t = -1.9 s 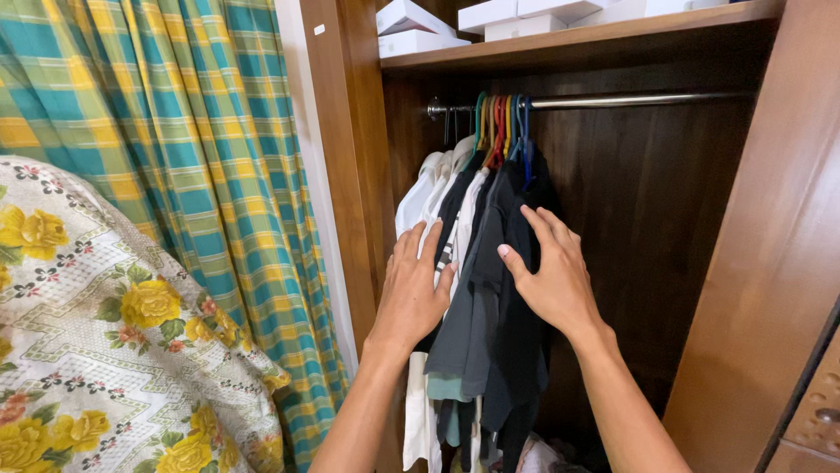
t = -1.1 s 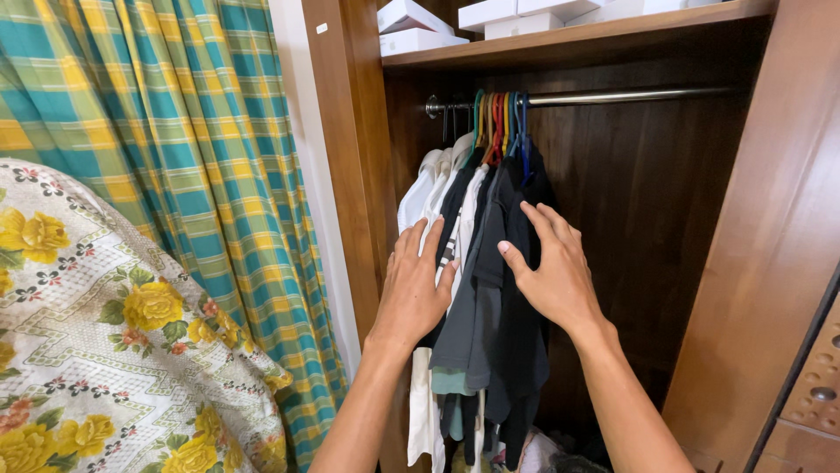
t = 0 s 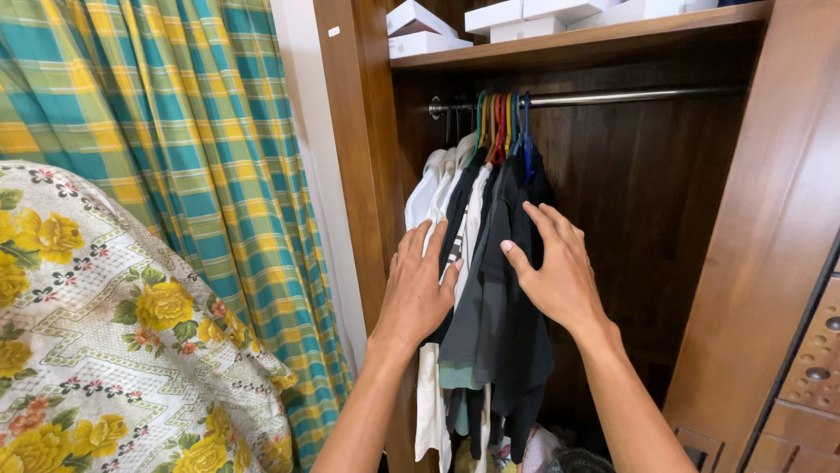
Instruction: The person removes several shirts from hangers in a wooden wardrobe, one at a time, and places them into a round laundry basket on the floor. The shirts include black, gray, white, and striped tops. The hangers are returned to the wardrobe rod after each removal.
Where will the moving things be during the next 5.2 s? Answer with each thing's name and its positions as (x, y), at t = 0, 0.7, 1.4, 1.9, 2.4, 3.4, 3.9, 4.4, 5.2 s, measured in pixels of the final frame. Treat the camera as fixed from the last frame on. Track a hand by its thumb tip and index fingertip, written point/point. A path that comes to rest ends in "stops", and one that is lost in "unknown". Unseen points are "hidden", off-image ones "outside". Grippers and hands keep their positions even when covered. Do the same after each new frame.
dark blue cat-face hanger: (529, 155) (529, 155) (529, 155) (539, 163) (549, 153) (383, 235) outside outside outside
black T-shirt with neck label: (537, 328) (537, 328) (537, 328) (523, 308) (526, 313) (427, 402) outside outside outside
left hand: (458, 264)/(440, 221) (480, 258)/(467, 216) (536, 223)/(530, 189) (533, 223)/(524, 189) (545, 221)/(524, 191) (369, 239)/(363, 198) (106, 412)/(67, 346) outside outside
right hand: (507, 248)/(529, 205) (534, 236)/(557, 198) (531, 198)/(541, 181) (522, 188)/(529, 198) (532, 174)/(532, 183) (340, 275)/(354, 293) outside outside/(197, 450) (116, 455)/(148, 428)

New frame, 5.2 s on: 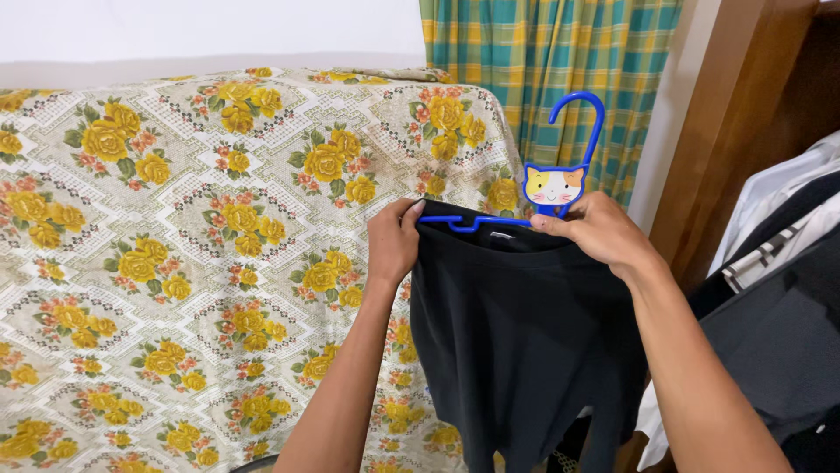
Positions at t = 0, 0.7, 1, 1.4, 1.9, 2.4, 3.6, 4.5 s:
dark blue cat-face hanger: (545, 219) (520, 208) (501, 189) (452, 211) (395, 244) (381, 277) (667, 315) outside
black T-shirt with neck label: (525, 342) (485, 348) (464, 353) (409, 366) (332, 443) outside hidden hidden
left hand: (419, 203)/(418, 204) (427, 222)/(427, 224) (428, 228)/(428, 227) (394, 238)/(394, 241) (270, 315)/(266, 324) (243, 458)/(234, 448) (561, 231)/(580, 232) outside
right hand: (536, 224)/(543, 225) (549, 204)/(539, 214) (536, 200)/(522, 200) (491, 216)/(480, 224) (425, 244)/(412, 244) (403, 268)/(396, 276) (725, 371)/(703, 318) outside

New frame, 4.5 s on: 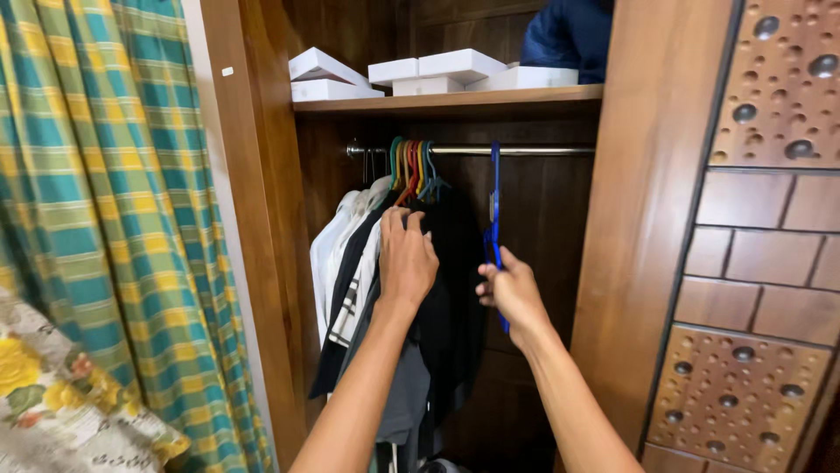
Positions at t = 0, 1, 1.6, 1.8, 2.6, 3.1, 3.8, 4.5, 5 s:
dark blue cat-face hanger: (495, 247) (451, 216) (451, 227) stops
light blue bow hanger: hidden (416, 172) (416, 172) (421, 174) (400, 178) (391, 243) (280, 335) (169, 412) outside
black short-sleeved top: hidden (421, 305) (421, 305) (420, 305) (403, 305) (401, 386) outside outside outside
left hand: (426, 235)/(420, 214) (416, 217)/(413, 214) (427, 214)/(412, 206) (421, 216)/(412, 206) (380, 197)/(385, 196) (401, 248)/(418, 232) (250, 356)/(253, 347) outside outside
right hand: (489, 268)/(497, 244) (445, 219)/(443, 226) (422, 200)/(426, 197) (417, 186)/(424, 187) (392, 188)/(403, 204) (377, 240)/(397, 276) (329, 296)/(367, 331) (240, 396)/(239, 402) (77, 437)/(101, 429)

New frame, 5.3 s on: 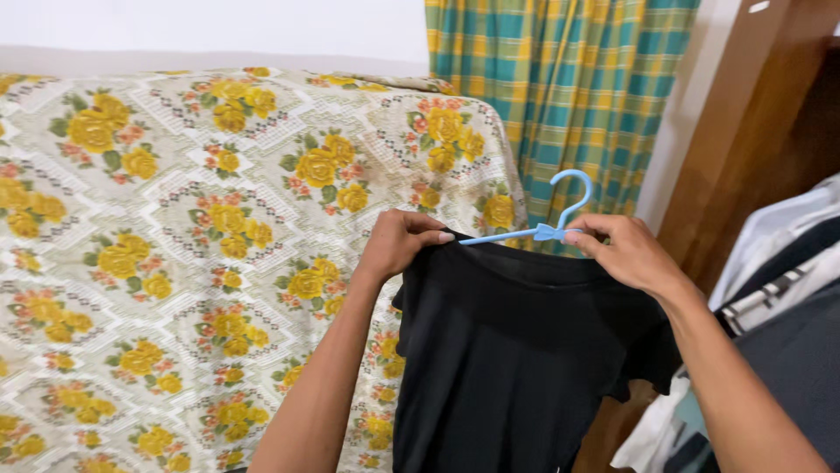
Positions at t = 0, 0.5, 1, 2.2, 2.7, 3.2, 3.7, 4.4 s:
light blue bow hanger: (546, 235) (525, 229) (524, 233) (453, 192) (409, 202) (372, 223) (369, 285) (470, 285)
black short-sleeved top: (512, 355) (461, 336) (446, 330) (294, 339) (236, 459) outside outside hidden
left hand: (446, 239)/(440, 231) (389, 231)/(382, 224) (376, 223)/(369, 217) (342, 223)/(339, 221) (237, 362)/(240, 362) (256, 332)/(255, 339) (292, 261)/(347, 201) (401, 282)/(419, 236)
right hand: (569, 236)/(571, 239) (543, 233)/(546, 244) (542, 238)/(544, 247) (471, 231)/(468, 225) (432, 240)/(427, 236) (403, 254)/(396, 251) (403, 270)/(397, 264) (504, 290)/(497, 282)

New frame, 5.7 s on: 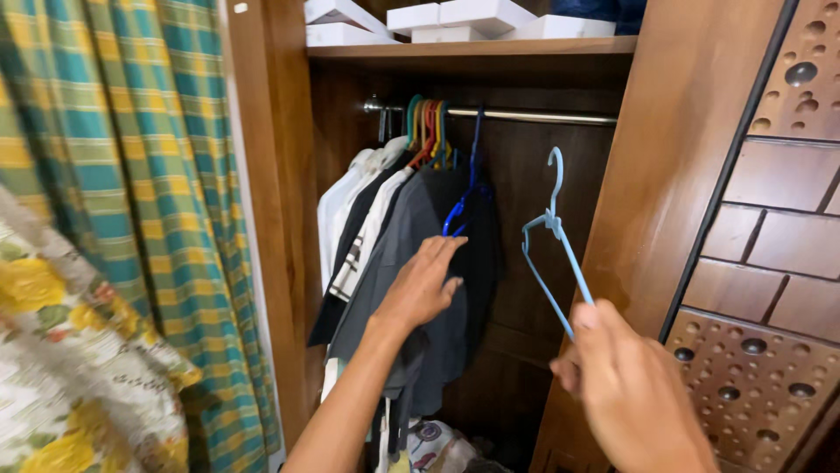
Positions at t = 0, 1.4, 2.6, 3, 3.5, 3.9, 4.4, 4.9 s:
light blue bow hanger: (554, 256) (476, 175) (472, 168) stops
medium blue plastic hanger: (444, 151) (444, 151) (444, 151) (438, 135) (406, 144) (351, 150) (200, 192) (26, 400)
gray T-shirt: (413, 276) (413, 276) (403, 282) (403, 275) (376, 276) (337, 276) (222, 350) outside
left hand: (458, 282)/(463, 236) (416, 198)/(413, 173) (424, 175)/(417, 162) (419, 168)/(409, 147) (372, 167)/(363, 169) (287, 176)/(278, 172) (55, 257)/(47, 250) outside
right hand: (594, 311)/(580, 351) (465, 177)/(469, 199) (426, 173)/(435, 164) (430, 165)/(430, 158) (414, 150)/(418, 129) (367, 157)/(361, 129) (238, 199)/(255, 182) outside/(31, 409)

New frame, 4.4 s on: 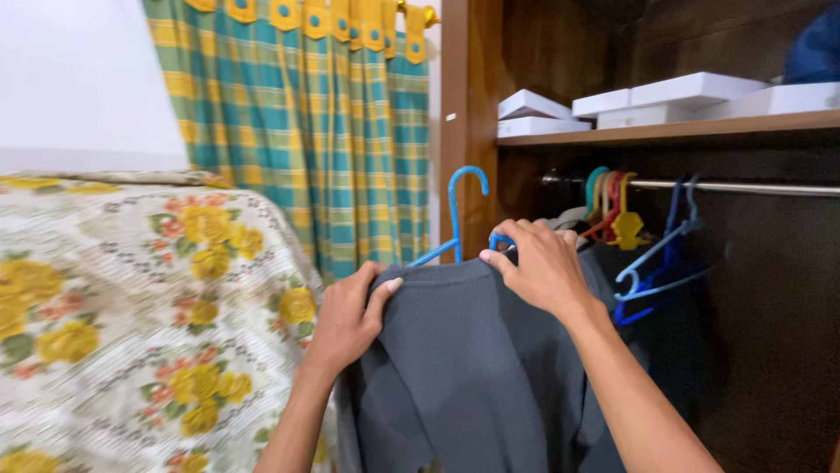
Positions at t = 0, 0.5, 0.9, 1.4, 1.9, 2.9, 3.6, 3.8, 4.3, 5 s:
medium blue plastic hanger: (457, 250) (361, 376) outside outside outside outside outside outside outside outside
gray T-shirt: (466, 368) outside outside outside outside outside outside outside outside outside
left hand: (395, 282)/(387, 278) (279, 425)/(273, 409) outside outside outside outside outside unknown
right hand: (490, 258)/(500, 246) (351, 388)/(370, 373) outside outside outside outside outside outside outside outside

